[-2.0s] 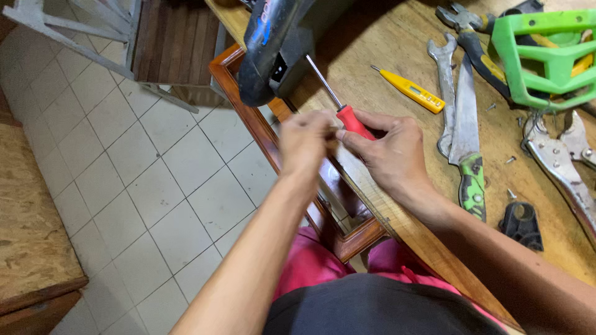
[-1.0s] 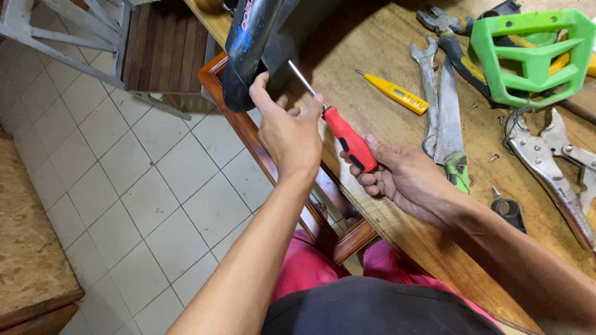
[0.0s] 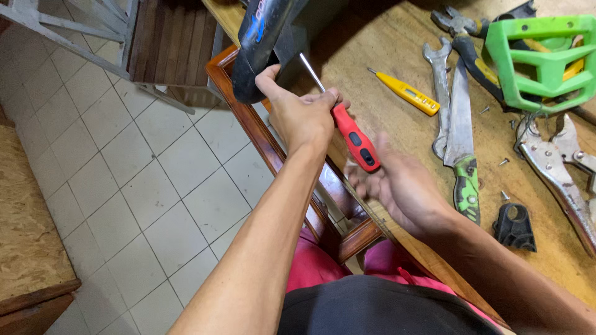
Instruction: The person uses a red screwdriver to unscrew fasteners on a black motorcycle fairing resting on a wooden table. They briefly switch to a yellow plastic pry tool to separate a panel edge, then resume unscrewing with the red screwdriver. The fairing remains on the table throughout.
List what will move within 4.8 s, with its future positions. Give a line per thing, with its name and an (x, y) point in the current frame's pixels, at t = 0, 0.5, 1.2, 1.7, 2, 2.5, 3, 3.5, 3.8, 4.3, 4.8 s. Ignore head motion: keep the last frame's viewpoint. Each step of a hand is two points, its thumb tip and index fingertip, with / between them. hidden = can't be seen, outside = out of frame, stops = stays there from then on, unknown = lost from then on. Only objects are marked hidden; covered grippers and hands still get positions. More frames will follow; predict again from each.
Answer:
red-handled screwdriver: (340, 114) (341, 110) (342, 109) (340, 107) (340, 103) stops
black and green toy motorcycle body: (275, 33) (275, 32) (274, 30) (274, 27) (273, 27) (271, 26) (270, 28) (269, 27) (276, 17) stops
left hand: (331, 92)/(283, 67) (330, 89)/(286, 69) (330, 87)/(284, 69) (327, 86)/(279, 69) (326, 79)/(280, 62) (325, 80)/(281, 61) (322, 79)/(281, 59) (322, 81)/(280, 62) (321, 80)/(281, 64) stops
right hand: (382, 137)/(354, 161) (367, 151)/(371, 139) (386, 133)/(356, 158) (383, 142)/(367, 146) (377, 143)/(367, 143) (381, 140)/(362, 143) (391, 132)/(366, 154) (386, 135)/(366, 151) (366, 151)/(373, 139) (396, 129)/(367, 150) (382, 129)/(365, 145)

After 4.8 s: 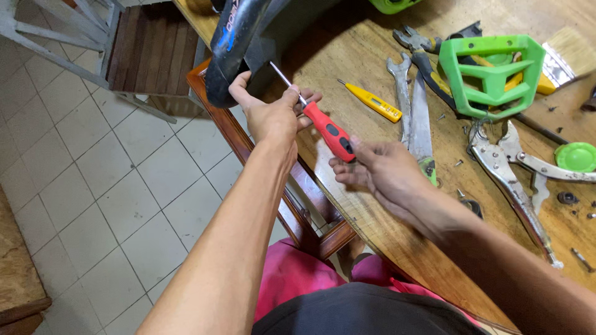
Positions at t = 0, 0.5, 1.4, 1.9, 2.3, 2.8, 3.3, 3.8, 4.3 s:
red-handled screwdriver: (312, 111) (309, 109) (306, 110) (306, 112) (304, 111) (306, 110) (309, 109) (300, 109) (295, 113)
right hand: (348, 136)/(335, 151) (339, 148)/(343, 145) (332, 152)/(343, 148) (331, 150)/(339, 147) (328, 151)/(338, 145) (349, 136)/(333, 153) (345, 137)/(333, 152) (317, 150)/(328, 145) (313, 153)/(324, 148)

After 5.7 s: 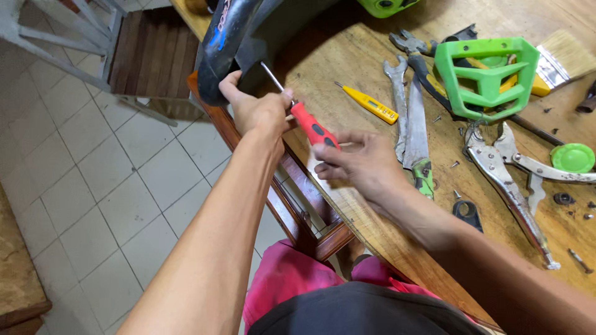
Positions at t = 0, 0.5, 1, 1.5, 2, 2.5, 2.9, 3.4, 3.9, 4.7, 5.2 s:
red-handled screwdriver: (299, 111) (299, 110) (299, 110) (297, 110) (296, 113) (300, 114) (311, 117) (324, 122) (319, 119) (345, 92) (315, 34)
black and green toy motorcycle body: (248, 33) (248, 33) (246, 34) (245, 33) (251, 33) (257, 31) (260, 28) (269, 16) outside outside outside
left hand: (288, 97)/(246, 75) (286, 98)/(248, 72) (283, 96)/(247, 73) (282, 96)/(247, 73) (279, 97)/(245, 75) (285, 99)/(248, 75) (273, 104)/(239, 79) (231, 75)/(201, 41) (245, 81)/(219, 46) (241, 43)/(236, 47) outside/(205, 15)
right hand: (319, 147)/(323, 143) (317, 153)/(327, 143) (324, 144)/(324, 145) (320, 145)/(324, 148) (318, 145)/(323, 148) (327, 138)/(321, 140) (339, 140)/(329, 146) (353, 146)/(335, 145) (338, 129)/(332, 146) (361, 100)/(349, 107) (333, 44)/(321, 49)

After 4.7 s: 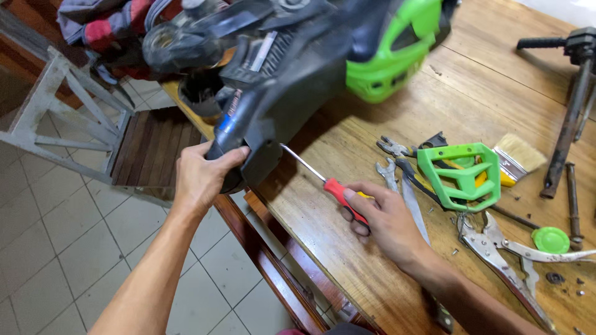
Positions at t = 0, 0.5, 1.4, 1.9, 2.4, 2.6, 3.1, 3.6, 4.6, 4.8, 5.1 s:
red-handled screwdriver: (332, 187) (305, 147) (298, 120) (291, 116) (293, 110) (289, 110) (288, 115) (289, 113) (301, 160) (311, 189) (310, 216)
black and green toy motorcycle body: (312, 61) (270, 46) (277, 23) (271, 28) (282, 37) (280, 31) (272, 30) (275, 32) (295, 49) (314, 66) (312, 76)
left hand: (243, 153)/(238, 153) (209, 117)/(213, 132) (200, 99)/(205, 117) (200, 103)/(201, 123) (187, 102)/(186, 121) (188, 98)/(191, 116) (182, 90)/(183, 113) (185, 97)/(183, 117) (216, 137)/(219, 163) (227, 155)/(225, 172) (231, 174)/(226, 182)
right hand: (346, 194)/(336, 198) (321, 156)/(310, 157) (306, 125)/(311, 117) (300, 122)/(303, 115) (302, 113)/(303, 108) (298, 114)/(302, 108) (300, 122)/(301, 118) (302, 117)/(303, 115) (326, 168)/(325, 165) (328, 193)/(315, 195) (343, 224)/(338, 238)

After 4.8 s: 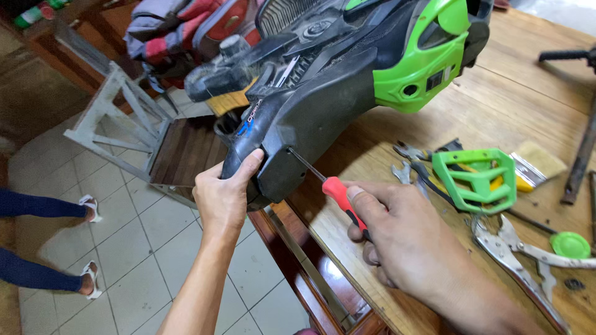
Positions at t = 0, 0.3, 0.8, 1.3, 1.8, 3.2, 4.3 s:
red-handled screwdriver: (333, 187) (332, 213) (324, 231) (325, 237) stops
black and green toy motorcycle body: (340, 76) (338, 85) (340, 100) (337, 100) (335, 111) (326, 121) (319, 134)
left hand: (258, 154)/(253, 171) (260, 172)/(254, 180) (264, 186)/(253, 179) (269, 195)/(247, 167) (279, 174)/(277, 169) stops
right hand: (350, 189)/(337, 193) (363, 222)/(358, 235) (341, 237)/(338, 249) (339, 242)/(320, 238) (338, 243)/(319, 226) (331, 243)/(316, 226) (322, 250)/(315, 224)

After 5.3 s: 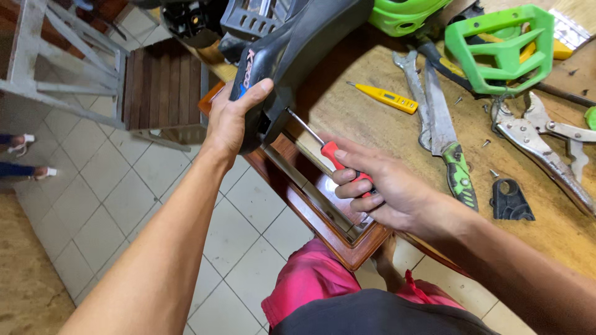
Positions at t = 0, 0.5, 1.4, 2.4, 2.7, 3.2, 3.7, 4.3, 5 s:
red-handled screwdriver: (330, 150) (332, 148) (331, 149) (335, 139) (334, 138) (328, 136) (324, 140) (326, 142) (328, 133)
black and green toy motorcycle body: (307, 28) (304, 31) (303, 20) (293, 34) (297, 29) (295, 18) (293, 28) (293, 23) (294, 35)
left hand: (266, 84)/(263, 80) (268, 84)/(265, 80) (273, 103)/(262, 83) (229, 59)/(256, 74) (277, 97)/(264, 70) (274, 85)/(256, 73) stops
right hand: (342, 155)/(321, 135) (349, 144)/(360, 161) (324, 160)/(311, 124) (356, 138)/(333, 132) (347, 136)/(326, 131) (342, 134)/(320, 128) (340, 136)/(333, 143) (340, 163)/(334, 142) (353, 127)/(328, 137)

